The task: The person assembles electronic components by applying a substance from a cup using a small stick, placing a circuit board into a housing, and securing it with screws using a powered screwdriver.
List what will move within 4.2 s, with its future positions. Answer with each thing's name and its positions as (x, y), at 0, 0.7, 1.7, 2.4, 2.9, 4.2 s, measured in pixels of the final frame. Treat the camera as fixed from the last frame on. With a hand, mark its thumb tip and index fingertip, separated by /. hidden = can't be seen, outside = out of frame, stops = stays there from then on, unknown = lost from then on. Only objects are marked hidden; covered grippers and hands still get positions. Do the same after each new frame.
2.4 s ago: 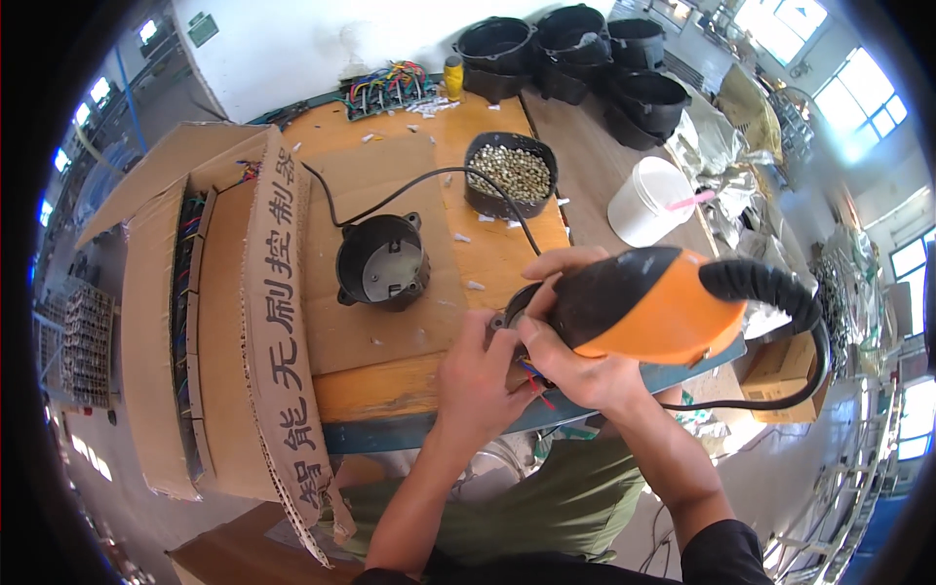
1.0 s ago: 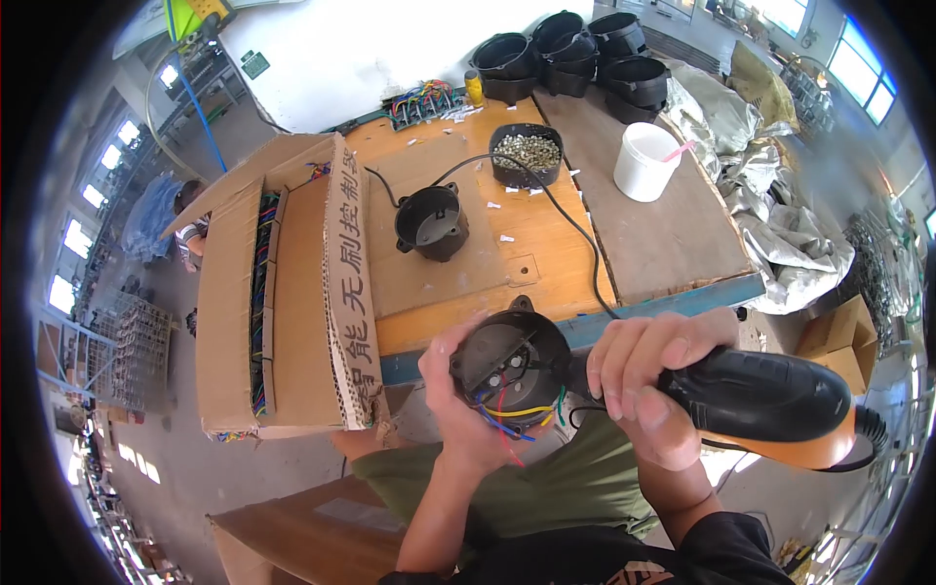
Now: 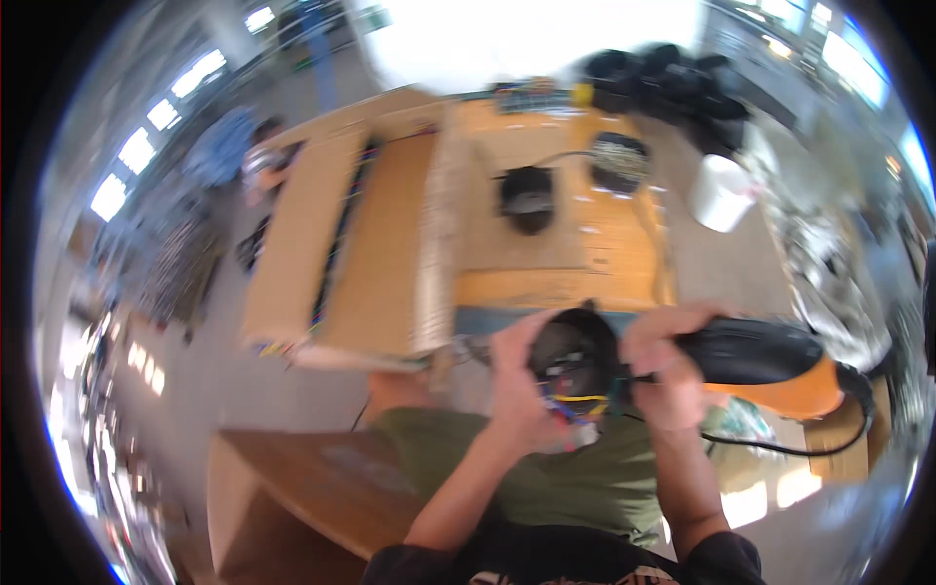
orange and black electric screwdriver: (746, 363) (693, 271) (730, 274) (732, 308) stops
round black housing with wired board: (573, 361) (283, 537) hidden hidden hidden hidden
left hand: (604, 400)/(547, 318) (290, 534)/(265, 548) (448, 183)/(443, 175) (295, 232)/(282, 200) (292, 246)/(288, 230) (290, 312)/(293, 311)
right hand: (650, 351)/(678, 314) (771, 258)/(750, 254) (757, 268)/(728, 268) (605, 283)/(589, 284) (370, 373)/(369, 356) (317, 272)/(337, 280)

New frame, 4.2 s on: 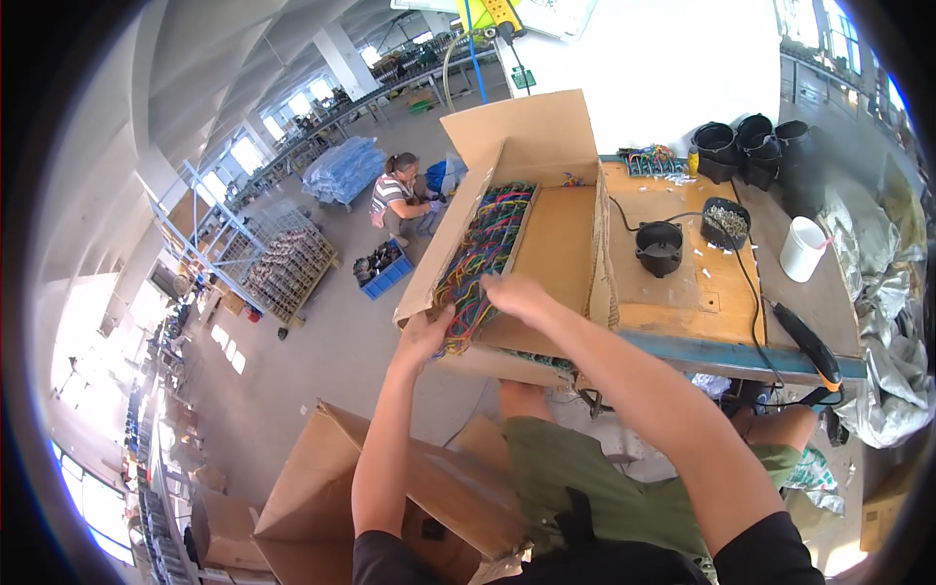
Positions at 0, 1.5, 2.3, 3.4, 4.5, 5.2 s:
circuit board with metal bar and colored wires: (468, 310) (578, 231) (622, 217) (744, 358) (730, 328) (725, 325)
circuit board with metal bar and colored wires: hidden (563, 233) (590, 238) (589, 254) stops
left hand: (453, 307)/(449, 310) (593, 249)/(552, 203) (617, 268)/(592, 215) (733, 344)/(729, 341) (743, 340)/(744, 316) (737, 336)/(738, 321)
right hand: (483, 279)/(494, 292) (563, 199)/(585, 212) (614, 166)/(627, 193) (761, 326)/(739, 347) (838, 229)/(837, 239) (831, 221)/(831, 230)

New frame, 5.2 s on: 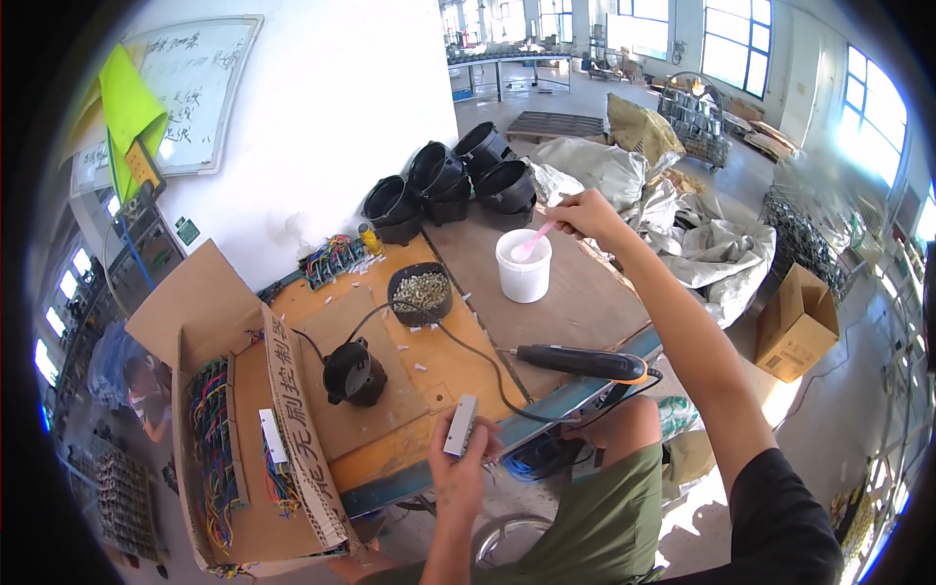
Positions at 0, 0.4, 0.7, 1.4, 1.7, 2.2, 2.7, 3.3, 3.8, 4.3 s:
circuit board with metal bar and colored wires: (462, 426) (471, 394) (474, 395) (478, 334) (478, 326) (469, 405) (467, 425) (462, 430) (458, 429) (450, 421)
small pink plastic spoon: (535, 238) (549, 231) (539, 249) (549, 242) (552, 246) (501, 374) (504, 424) (503, 411) (514, 429) (545, 246)
left hand: (483, 429)/(475, 409) (498, 407)/(482, 379) (499, 409)/(482, 381) (501, 344)/(479, 325) (502, 339)/(485, 320) (497, 419)/(464, 383) (495, 436)/(459, 399) (493, 442)/(452, 405) (492, 445)/(450, 408) (492, 449)/(454, 402)
right hand: (547, 214)/(552, 222) (577, 221)/(577, 226) (567, 244)/(565, 245) (581, 236)/(577, 246) (583, 247)/(575, 253) (547, 349)/(536, 349) (546, 392)/(538, 399) (547, 391)/(537, 397) (560, 398)/(550, 405) (544, 232)/(550, 228)

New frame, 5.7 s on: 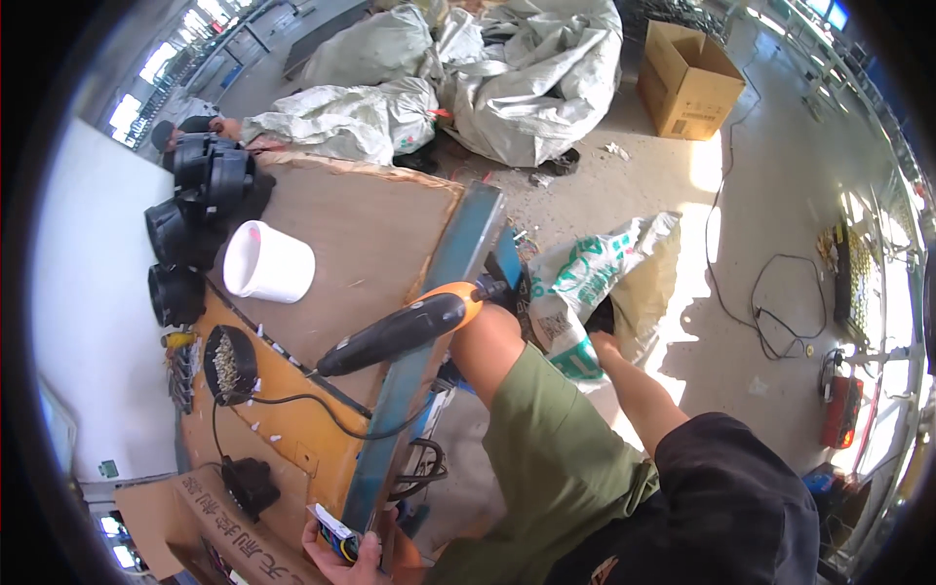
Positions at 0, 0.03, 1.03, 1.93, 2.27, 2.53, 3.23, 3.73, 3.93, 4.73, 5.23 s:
circuit board with metal bar and colored wires: (336, 532) (338, 535) outside (298, 532) (308, 524) (316, 518) (337, 501) (312, 509) stops
round black housing with gray interior: hidden hidden (317, 518) (269, 544) (286, 519) (316, 508) (321, 505) (308, 512) stops
left hand: (365, 532)/(320, 518) (364, 534)/(318, 521) outside (296, 554)/(267, 534) (300, 528)/(287, 518) (308, 540)/(290, 525) (331, 523)/(308, 511) (309, 530)/(283, 523) (304, 559)/(285, 563) (396, 553)/(395, 555) (383, 510)/(393, 496)
right hand: (587, 341)/(590, 341) (590, 341)/(593, 341) (375, 518)/(363, 514) (285, 490)/(253, 492) (326, 523)/(271, 501) (350, 521)/(296, 483) (375, 524)/(301, 464) (327, 485)/(268, 427) (219, 345)/(216, 339) (246, 356)/(244, 350) (345, 493)/(335, 488)

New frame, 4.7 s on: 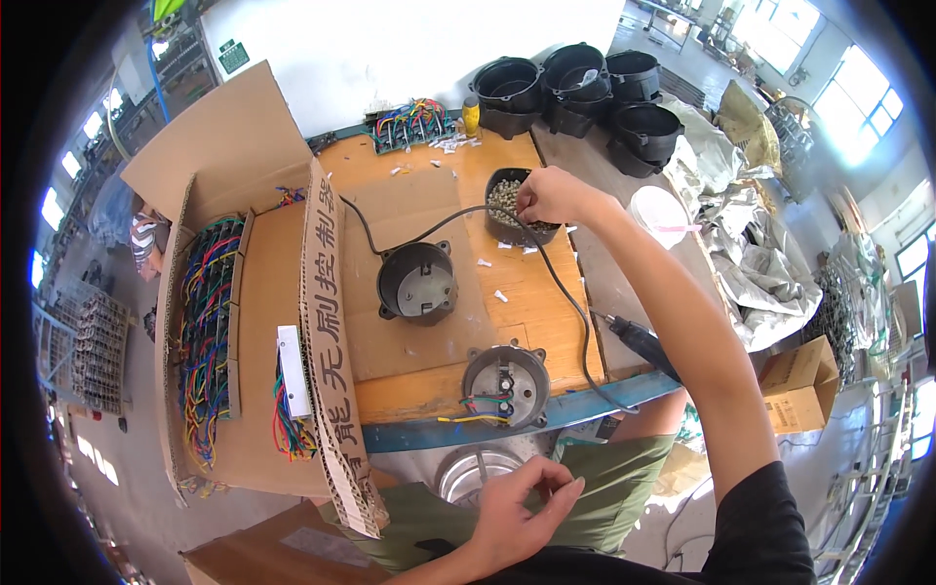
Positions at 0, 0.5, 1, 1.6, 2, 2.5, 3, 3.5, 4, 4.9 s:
orange and black electric screwdriver: (648, 348) (648, 348) (648, 348) (723, 410) (721, 457) (704, 466) (708, 484) (718, 473) (709, 411) (593, 308)
small metal screw: hidden hidden hidden hidden (565, 460) (544, 468) (539, 479) (550, 497) (546, 420) hidden
left hand: (575, 486)/(566, 487) (550, 442)/(575, 441) (589, 448)/(601, 443) (558, 439)/(573, 446) (547, 452)/(557, 460) (529, 464)/(541, 467) (526, 469)/(537, 471) (540, 488)/(547, 490) (539, 467)/(490, 432) (519, 435)/(492, 391)
right hand: (527, 217)/(526, 210) (597, 415)/(596, 406) (667, 330)/(630, 336) (770, 373)/(765, 341) (790, 483)/(769, 363) (789, 489)/(749, 367) (785, 515)/(745, 400) (787, 477)/(776, 380) (769, 411)/(772, 338) (493, 344)/(506, 299)

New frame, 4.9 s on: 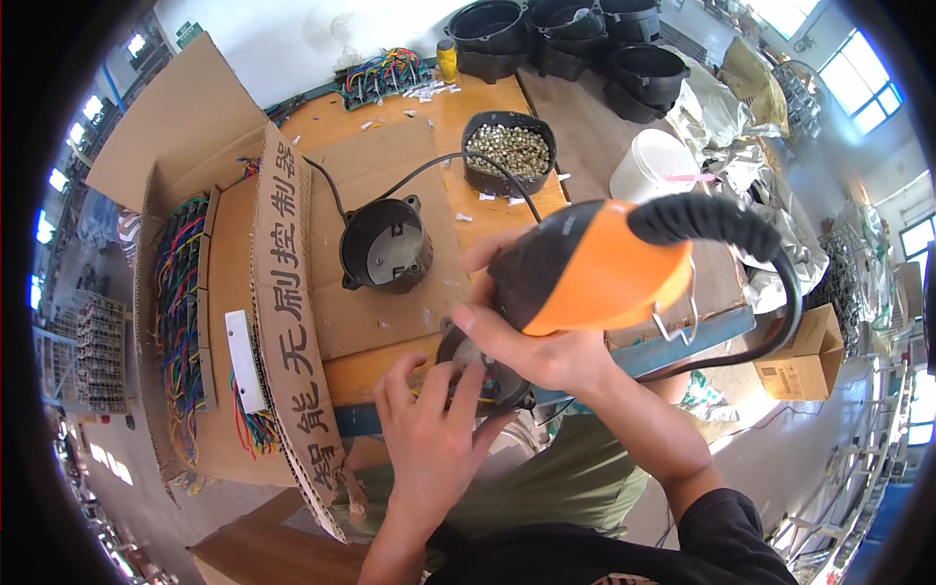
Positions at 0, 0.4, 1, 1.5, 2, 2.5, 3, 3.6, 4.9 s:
orange and black electric screwdriver: (588, 271) (570, 299) (549, 307) (543, 227) (789, 343) (786, 344) (742, 370) (742, 427) (700, 423)
round black housing with gray interior: (480, 366) (474, 369) (472, 368) (491, 361) (514, 350) stops
small metal screw: hidden hidden hidden hidden hidden hidden (587, 383) (563, 418) (533, 476)
left hand: (506, 415)/(473, 367) (497, 417)/(480, 367) (492, 417)/(484, 374) (512, 402)/(500, 361) (503, 130)/(502, 125) (509, 124)/(504, 114) (568, 381)/(569, 367) (547, 432)/(549, 412) (530, 477)/(518, 467)
right hand: (463, 318)/(477, 262) (451, 324)/(462, 293) (448, 325)/(453, 291) (451, 298)/(469, 250) (725, 338)/(738, 292) (730, 344)/(736, 308) (811, 363)/(810, 327) (803, 415)/(802, 375) (787, 398)/(775, 353)

